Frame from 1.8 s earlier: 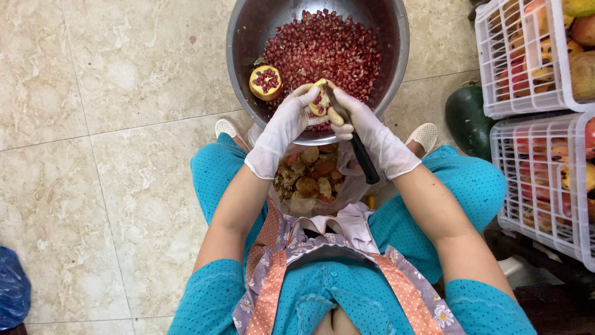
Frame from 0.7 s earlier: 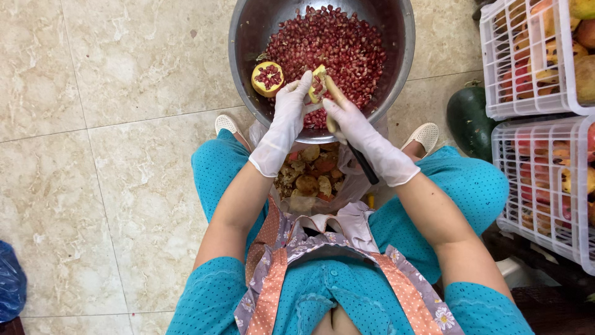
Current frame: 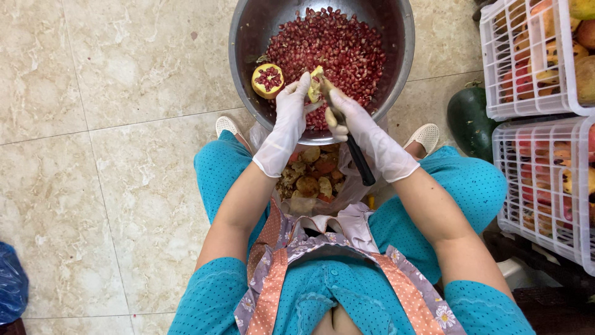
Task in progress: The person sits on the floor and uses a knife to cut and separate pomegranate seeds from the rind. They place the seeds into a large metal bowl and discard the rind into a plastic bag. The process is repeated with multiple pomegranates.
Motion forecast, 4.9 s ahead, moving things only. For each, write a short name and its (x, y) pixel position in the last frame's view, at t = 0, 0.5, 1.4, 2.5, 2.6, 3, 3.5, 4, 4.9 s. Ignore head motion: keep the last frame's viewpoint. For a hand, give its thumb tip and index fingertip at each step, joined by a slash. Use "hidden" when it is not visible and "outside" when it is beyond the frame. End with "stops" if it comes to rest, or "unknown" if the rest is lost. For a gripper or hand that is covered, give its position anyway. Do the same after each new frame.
black-handled knife: (349, 134) (353, 137) (358, 133) (371, 127) (370, 130) (353, 146) (362, 149) (353, 124) (341, 117)
red-yellow pomegranate with cut top: (268, 80) (268, 80) (268, 80) (278, 73) (283, 77) (294, 85) (321, 86) (314, 90) (311, 87)
left hand: (305, 75)/(313, 84) (299, 72)/(311, 74) (300, 73)/(315, 75) (289, 77)/(268, 67) (288, 72)/(272, 60) (299, 76)/(287, 62) (319, 70)/(316, 65) (296, 68)/(322, 81) (296, 66)/(316, 75)
right hand: (335, 91)/(326, 80) (337, 98)/(329, 83) (342, 87)/(335, 69) (363, 79)/(349, 71) (360, 86)/(344, 75) (335, 107)/(325, 99) (336, 109)/(333, 85) (337, 116)/(337, 78) (328, 122)/(333, 75)

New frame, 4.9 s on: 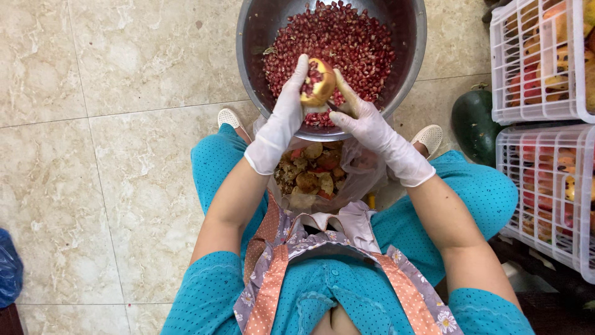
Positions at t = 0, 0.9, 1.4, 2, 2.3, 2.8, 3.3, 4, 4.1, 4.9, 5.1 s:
black-handled knife: (346, 114) (356, 140) (350, 111) (361, 139) (354, 139) (350, 115) (357, 142) (348, 110) (348, 112) (352, 126) (357, 127)
left hand: (302, 60)/(322, 70) (326, 72)/(316, 57) (300, 59)/(325, 74) (302, 58)/(314, 55) (315, 64)/(317, 62) (307, 63)/(327, 85) (308, 60)/(309, 59) (307, 64)/(322, 72) (301, 63)/(323, 75) stops
right hand: (332, 118)/(339, 71) (337, 107)/(337, 80) (338, 119)/(339, 75) (339, 105)/(338, 74) (333, 108)/(349, 74) (333, 122)/(340, 73) (334, 107)/(334, 80) (333, 111)/(344, 64) (337, 112)/(339, 69) (327, 70)/(330, 73) (332, 71)/(337, 74)

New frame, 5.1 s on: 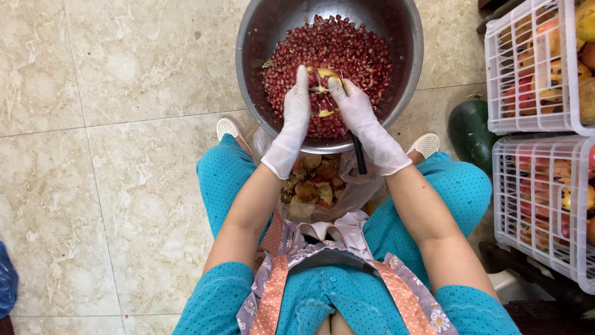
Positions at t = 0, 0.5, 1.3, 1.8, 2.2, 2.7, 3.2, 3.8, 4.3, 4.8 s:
black-handled knife: (355, 136) (333, 91) (355, 104) (355, 88) (327, 103) (357, 98) (343, 85) (351, 89) (344, 87) (340, 103)
red-yellow pomegranate with cut top: (323, 90) (319, 88) (318, 74) (318, 79) (325, 80) (323, 78) (319, 75) (322, 77) (320, 78) (324, 92)
left hand: (301, 69)/(320, 82) (305, 72)/(319, 89) (319, 56)/(305, 62) (305, 53)/(318, 70) (302, 66)/(315, 63) (306, 79)/(319, 73) (309, 71)/(320, 64) (311, 69)/(312, 60) (312, 70)/(315, 67) (317, 65)/(326, 64)
right hand: (330, 82)/(334, 83) (315, 106)/(328, 68) (354, 153)/(347, 109) (348, 106)/(361, 77) (335, 119)/(333, 120) (347, 113)/(345, 110) (344, 116)/(340, 112) (341, 117)/(338, 114) (348, 115)/(341, 117) (349, 120)/(338, 124)

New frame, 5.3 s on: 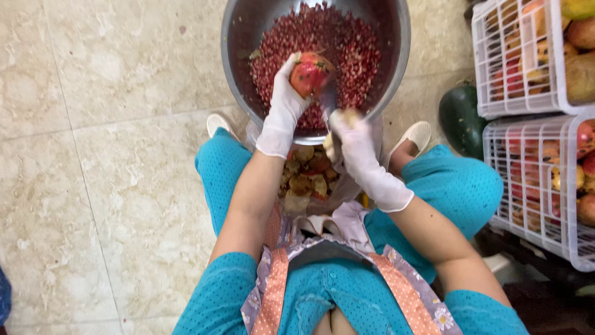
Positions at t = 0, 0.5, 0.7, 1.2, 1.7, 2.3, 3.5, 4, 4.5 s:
black-handled knife: (329, 89) (335, 90) (350, 75) (319, 90) (322, 90) (319, 93) (357, 81) (337, 84) (331, 89)
left hand: (294, 54)/(307, 54) (289, 53)/(305, 52) (281, 50)/(303, 53) (283, 44)/(304, 50) (288, 44)/(312, 47) (288, 45)/(310, 49) (292, 52)/(307, 49) (283, 49)/(305, 46) (291, 51)/(310, 48)
right hand: (344, 110)/(335, 112) (341, 109)/(333, 118) (341, 112)/(336, 117) (328, 117)/(328, 123) (334, 115)/(330, 124) (336, 120)/(334, 122) (344, 118)/(339, 120) (338, 119)/(335, 119) (337, 116)/(334, 119)

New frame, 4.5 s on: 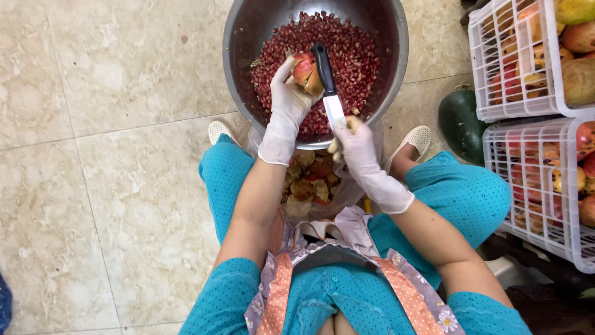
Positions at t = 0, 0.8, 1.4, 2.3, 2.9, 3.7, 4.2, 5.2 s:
black-handled knife: (331, 96) (326, 95) (324, 101) (366, 81) (362, 74) (389, 106) (379, 94) (376, 93)
red-yellow pomegranate with cut top: (308, 74) (314, 76) (305, 74) (299, 74) (302, 71) (322, 68) (319, 67) (319, 78)
left hand: (291, 59)/(309, 56) (298, 65)/(314, 63) (284, 65)/(304, 56) (297, 93)/(277, 57) (297, 72)/(268, 50) (308, 79)/(327, 74) (305, 76)/(320, 70) (304, 78)/(312, 70)
right hand: (337, 122)/(335, 125) (340, 124)/(333, 125) (337, 127)/(334, 133) (351, 118)/(346, 115) (346, 115)/(337, 118) (345, 106)/(350, 100) (340, 91)/(342, 88) (345, 85)/(349, 81)

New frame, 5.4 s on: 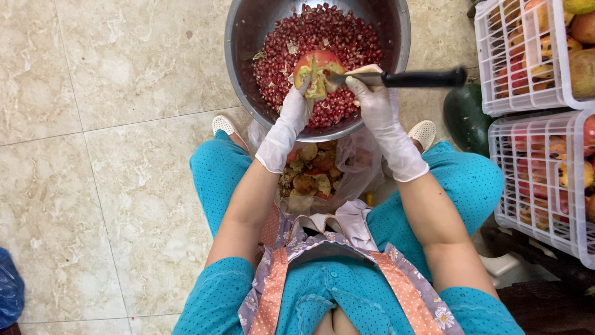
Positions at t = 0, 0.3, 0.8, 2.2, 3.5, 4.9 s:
black-handled knife: (385, 80) (377, 95) (368, 94) (383, 74) (358, 93) (381, 83)
red-yellow pomegranate with cut top: (318, 73) (323, 70) (324, 69) (317, 79) (312, 85) (299, 79)
left hand: (307, 70)/(314, 62) (311, 66)/(322, 60) (312, 68)/(319, 58) (304, 74)/(312, 63) (296, 87)/(303, 64) (283, 76)/(286, 57)
right hand: (346, 80)/(349, 75) (346, 84)/(349, 79) (334, 92)/(336, 85) (351, 75)/(350, 72) (343, 91)/(342, 78) (356, 82)/(354, 76)

